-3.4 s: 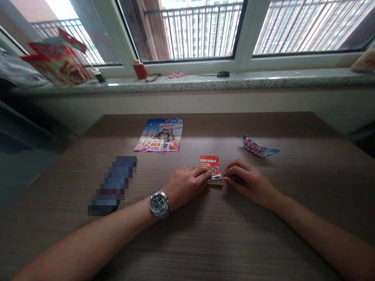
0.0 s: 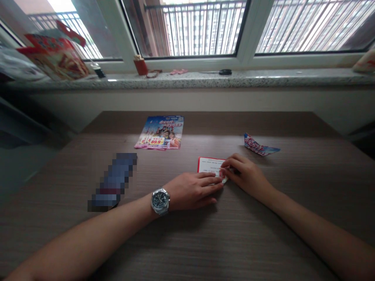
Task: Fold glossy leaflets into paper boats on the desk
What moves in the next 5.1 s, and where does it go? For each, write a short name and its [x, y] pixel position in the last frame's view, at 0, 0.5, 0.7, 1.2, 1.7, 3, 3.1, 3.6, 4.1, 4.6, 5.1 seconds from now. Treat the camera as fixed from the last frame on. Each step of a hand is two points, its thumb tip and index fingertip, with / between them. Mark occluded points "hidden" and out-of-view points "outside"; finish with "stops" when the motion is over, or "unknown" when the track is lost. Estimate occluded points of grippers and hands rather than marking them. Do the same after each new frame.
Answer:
right hand: [223, 169]/[222, 170] [229, 184]/[219, 178] [230, 186]/[218, 177] [232, 189]/[218, 178] [232, 190]/[218, 179] [234, 194]/[220, 180] [233, 193]/[219, 180] [233, 193]/[219, 179] [233, 194]/[219, 179] [233, 192]/[220, 180] [231, 184]/[222, 179]

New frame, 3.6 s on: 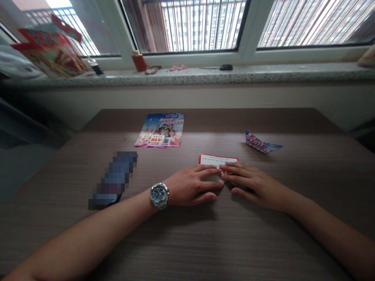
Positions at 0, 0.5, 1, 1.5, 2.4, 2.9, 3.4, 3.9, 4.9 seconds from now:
left hand: [217, 200]/[224, 187] [217, 203]/[225, 185] [217, 202]/[226, 184] [217, 203]/[227, 184] [218, 202]/[227, 184] [218, 204]/[227, 184] [218, 202]/[227, 184] [214, 203]/[226, 188] [216, 208]/[225, 189]
right hand: [234, 191]/[220, 177] [235, 191]/[221, 177] [235, 190]/[221, 178] [232, 182]/[224, 177] [234, 172]/[234, 172] [240, 166]/[239, 168] [237, 177]/[226, 173] [238, 182]/[224, 175] [239, 164]/[239, 167]

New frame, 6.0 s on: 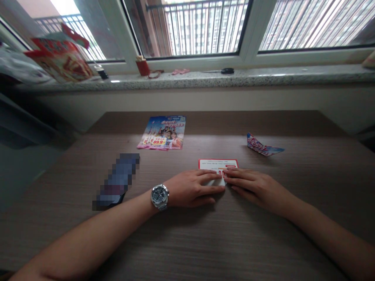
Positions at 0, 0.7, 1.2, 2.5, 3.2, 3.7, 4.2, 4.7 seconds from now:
left hand: [214, 202]/[226, 190] [209, 190]/[215, 187] [214, 181]/[216, 173] [215, 194]/[222, 181] [218, 200]/[226, 180] [218, 200]/[225, 179] [217, 195]/[225, 177] [216, 195]/[226, 177]
right hand: [236, 188]/[224, 181] [236, 189]/[221, 181] [233, 196]/[219, 191] [236, 198]/[222, 185] [233, 191]/[222, 175] [234, 192]/[223, 175] [236, 192]/[223, 180] [236, 200]/[222, 189]

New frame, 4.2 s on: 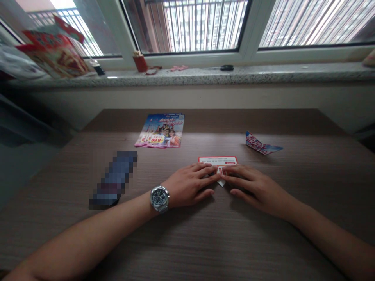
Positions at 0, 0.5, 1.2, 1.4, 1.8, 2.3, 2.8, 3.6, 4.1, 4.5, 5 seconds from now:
left hand: [215, 194]/[223, 175] [213, 193]/[224, 175] [211, 196]/[223, 181] [211, 195]/[223, 180] [213, 195]/[224, 180] [211, 195]/[221, 180] [210, 190]/[220, 180] [215, 180]/[216, 173] [214, 189]/[220, 179] stops
right hand: [234, 191]/[221, 178] [234, 198]/[220, 188] [234, 200]/[221, 187] [234, 198]/[221, 187] [231, 190]/[221, 179] [232, 194]/[218, 181] [233, 197]/[220, 187] [230, 199]/[217, 189] [232, 198]/[219, 189] [233, 194]/[221, 187] [239, 184]/[228, 176]

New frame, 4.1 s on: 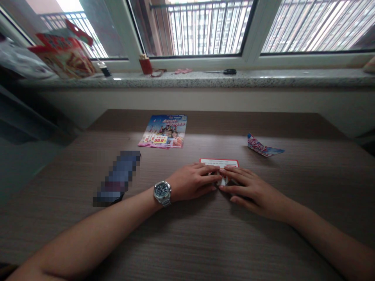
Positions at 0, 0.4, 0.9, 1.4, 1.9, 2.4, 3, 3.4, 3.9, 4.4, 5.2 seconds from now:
red and white folded leaflet: [220, 171] [219, 169] [216, 167] [212, 167] [217, 175] stops
left hand: [216, 189]/[221, 180] [217, 192]/[225, 178] [216, 192]/[222, 178] [218, 191]/[223, 174] [218, 196]/[223, 177] [218, 195]/[224, 177] [218, 194]/[224, 176] [217, 193]/[224, 176] [217, 194]/[224, 176] [217, 195]/[224, 177] [219, 202]/[230, 186]
right hand: [233, 199]/[220, 190] [235, 195]/[222, 188] [240, 185]/[230, 177] [235, 187]/[223, 171] [236, 180]/[226, 170] [235, 173]/[228, 169] [228, 163]/[230, 165] [229, 174]/[233, 177] [231, 190]/[234, 192] [233, 191]/[234, 192] [234, 182]/[223, 168]

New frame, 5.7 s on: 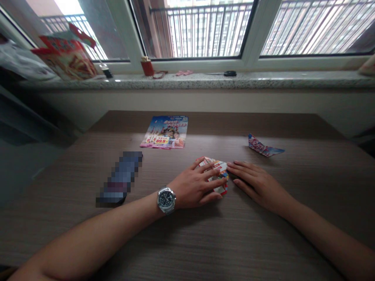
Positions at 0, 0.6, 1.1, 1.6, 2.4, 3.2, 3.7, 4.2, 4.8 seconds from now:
red and white folded leaflet: [217, 173] [212, 165] [213, 163] [219, 168] [223, 171] [223, 174] stops
left hand: [222, 198]/[229, 181] [220, 191]/[224, 171] [220, 190]/[223, 171] [223, 202]/[231, 182] [223, 204]/[231, 189] [223, 203]/[229, 192] [215, 175]/[216, 160] [215, 176]/[215, 164] [214, 178]/[214, 168]
right hand: [237, 182]/[226, 169] [237, 187]/[226, 178] [238, 185]/[226, 177] [238, 186]/[226, 172] [237, 176]/[232, 175] [234, 176]/[230, 167] [232, 178]/[228, 167] [233, 177]/[229, 163] [232, 179]/[231, 169]

